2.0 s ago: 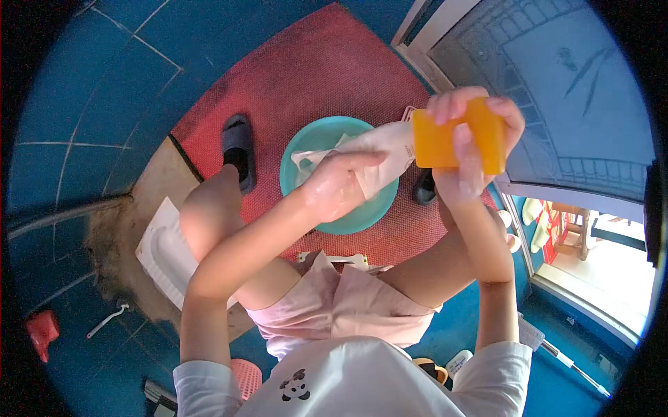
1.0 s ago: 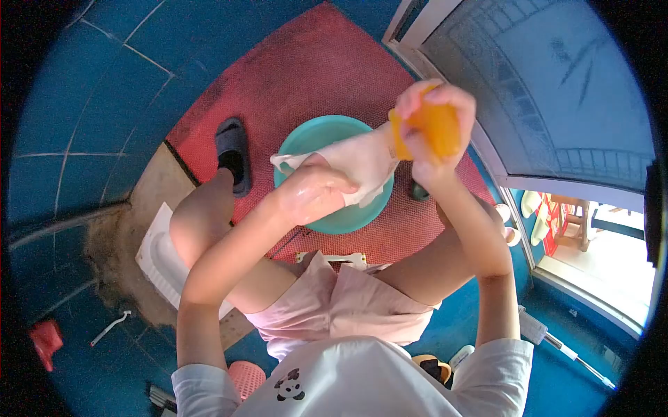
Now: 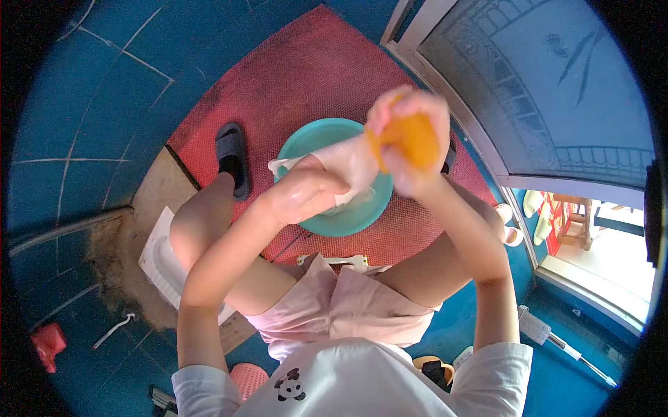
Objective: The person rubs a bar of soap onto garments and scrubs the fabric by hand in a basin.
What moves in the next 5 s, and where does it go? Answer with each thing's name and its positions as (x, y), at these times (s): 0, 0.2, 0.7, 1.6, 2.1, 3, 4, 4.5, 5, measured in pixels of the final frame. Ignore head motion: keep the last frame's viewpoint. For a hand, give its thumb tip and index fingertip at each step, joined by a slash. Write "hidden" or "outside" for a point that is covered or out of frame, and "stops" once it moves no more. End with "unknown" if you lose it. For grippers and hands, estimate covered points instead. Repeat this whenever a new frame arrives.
orange bar of soap: (405, 142) (433, 95) (413, 131) (404, 126) stops
white padded bra: (344, 167) (350, 160) (323, 158) (322, 161) (340, 161) (332, 172) (339, 175) (348, 169) (339, 148)
left hand: (346, 193)/(369, 154) (344, 181)/(368, 149) (331, 164)/(335, 166) (310, 171)/(323, 158) (337, 176)/(351, 156) (337, 142)/(350, 157) (325, 129)/(342, 130) (347, 138)/(359, 141) (325, 130)/(345, 129)
right hand: (388, 142)/(402, 111) (422, 89)/(432, 70) (403, 119)/(420, 111) (387, 107)/(388, 95) (365, 130)/(343, 139) (338, 155)/(330, 158) (310, 139)/(327, 144) (313, 152)/(315, 150) (311, 154)/(323, 158)

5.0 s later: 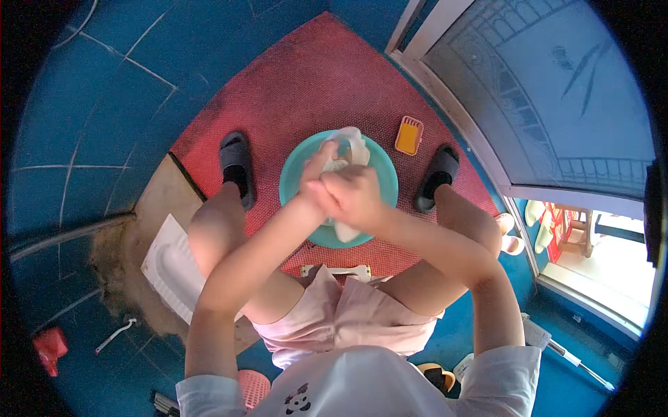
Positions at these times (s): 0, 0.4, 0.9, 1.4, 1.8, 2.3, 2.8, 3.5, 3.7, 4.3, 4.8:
white padded bra: (347, 167) (358, 204) (355, 207) (355, 217) (355, 215) (360, 212) (361, 207) (355, 209) (352, 178) (358, 211) (359, 213)
left hand: (333, 148)/(353, 147) (346, 147)/(356, 157) (344, 153)/(355, 157) (335, 155)/(347, 161) (337, 144)/(355, 148) (350, 153)/(357, 160) (345, 147)/(355, 156) (343, 147)/(360, 151) (339, 152)/(365, 155) (342, 147)/(358, 149) (344, 147)/(356, 160)
right hand: (320, 173)/(331, 177) (323, 165)/(336, 174) (332, 159)/(339, 162) (319, 183)/(342, 191) (321, 177)/(340, 184) (328, 162)/(346, 176) (334, 147)/(353, 165) (322, 165)/(341, 177) (317, 196)/(340, 202) (320, 194)/(343, 198) (323, 202)/(340, 204)

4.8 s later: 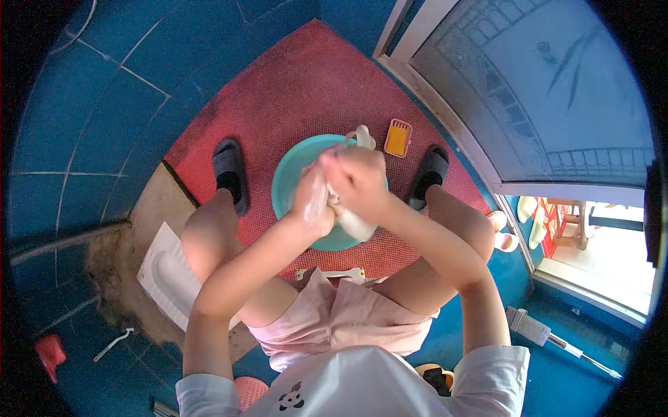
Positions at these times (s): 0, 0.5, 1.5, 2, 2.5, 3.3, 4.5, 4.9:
white padded bra: (348, 210) (347, 209) (346, 212) (326, 185) (328, 175) (357, 174) (326, 145) (336, 159)
left hand: (331, 147)/(344, 159) (326, 154)/(342, 153) (319, 152)/(340, 151) (316, 145)/(335, 152) (308, 121)/(316, 137) (369, 169)/(371, 165) (293, 117)/(297, 120) (310, 121)/(314, 125)
right hand: (312, 199)/(329, 201) (312, 188)/(330, 190) (311, 166)/(328, 179) (319, 161)/(331, 172) (360, 186)/(359, 173) (354, 146)/(352, 150) (390, 138)/(393, 136) (391, 123)/(381, 127)

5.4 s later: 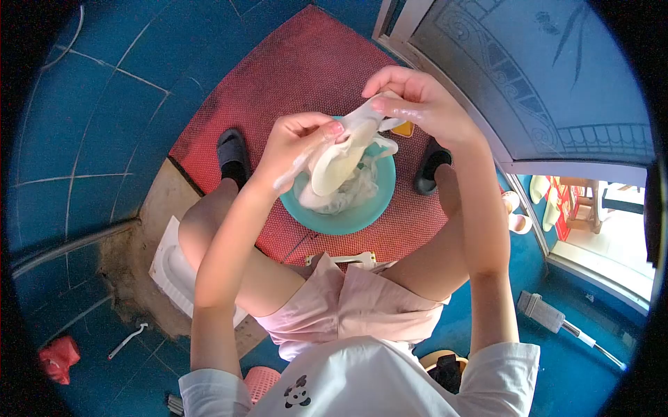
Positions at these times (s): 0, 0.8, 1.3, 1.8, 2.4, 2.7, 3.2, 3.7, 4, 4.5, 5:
white padded bra: (342, 154) (321, 153) (326, 153) (336, 175) (326, 175) (336, 178) (335, 185) (341, 150) (350, 156) (347, 155) (348, 166)
left hand: (340, 131)/(343, 133) (307, 104)/(319, 111) (311, 96)/(327, 121) (323, 107)/(337, 114) (312, 105)/(319, 128) (315, 101)/(323, 128) (318, 108)/(331, 125) (316, 104)/(341, 113) (348, 125)/(355, 130) (339, 132)/(344, 139) (351, 151)/(352, 158)
right hand: (375, 105)/(367, 99) (337, 124)/(336, 125) (325, 133)/(333, 127) (307, 130)/(318, 133) (307, 142)/(317, 148) (311, 131)/(322, 142) (316, 130)/(328, 144) (343, 82)/(338, 109) (347, 83)/(342, 107) (370, 128)/(375, 139) (363, 145)/(362, 153)

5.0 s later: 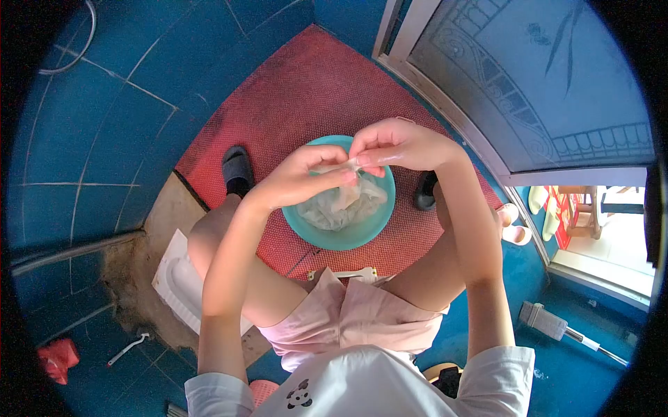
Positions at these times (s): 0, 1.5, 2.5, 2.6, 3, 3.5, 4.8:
white padded bra: (348, 182) (332, 179) (357, 189) (361, 190) (358, 169) (338, 165) (340, 145)
left hand: (350, 168)/(351, 175) (347, 155)/(365, 141) (339, 162)/(339, 153) (341, 164)/(339, 153) (326, 159)/(336, 163) (315, 190)/(319, 151) (286, 184)/(295, 139)
right hand: (361, 162)/(360, 170) (340, 220)/(342, 195) (346, 168)/(350, 168) (347, 163)/(350, 165) (360, 130)/(353, 140) (366, 153)/(350, 133) (403, 90)/(381, 100)

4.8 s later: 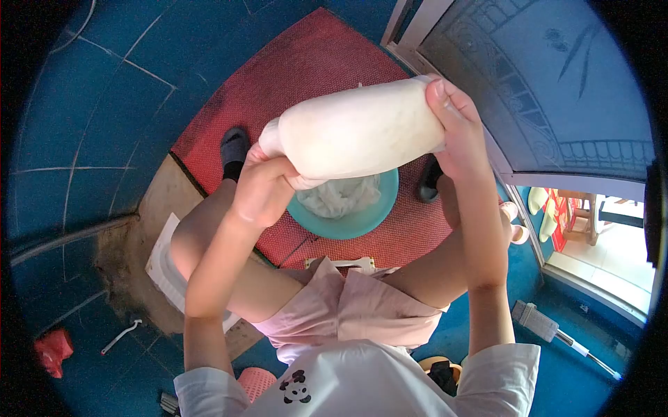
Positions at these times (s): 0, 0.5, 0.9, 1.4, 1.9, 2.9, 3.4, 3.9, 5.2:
orange bar of soap: (407, 127) (407, 127) (407, 127) (407, 127) (407, 127) (406, 130) (400, 121) (417, 85) (333, 92)
white padded bra: (357, 131) (343, 149) (338, 139) (358, 172) (333, 155) (328, 133) (333, 141) (328, 137) (319, 152)
left hand: (295, 171)/(307, 122) (272, 135)/(314, 130) (298, 139)/(315, 125) (324, 163)/(341, 159) (323, 173)/(331, 160) (320, 147)/(329, 135) (325, 157)/(330, 144) (303, 127)/(330, 129) (296, 114)/(334, 104)
right hand: (430, 80)/(404, 88) (390, 150)/(375, 116) (384, 115)/(376, 120) (416, 134)/(419, 132) (398, 133)/(420, 129) (401, 134)/(417, 132) (402, 127)/(409, 119) (424, 85)/(415, 82) (316, 112)/(324, 46)

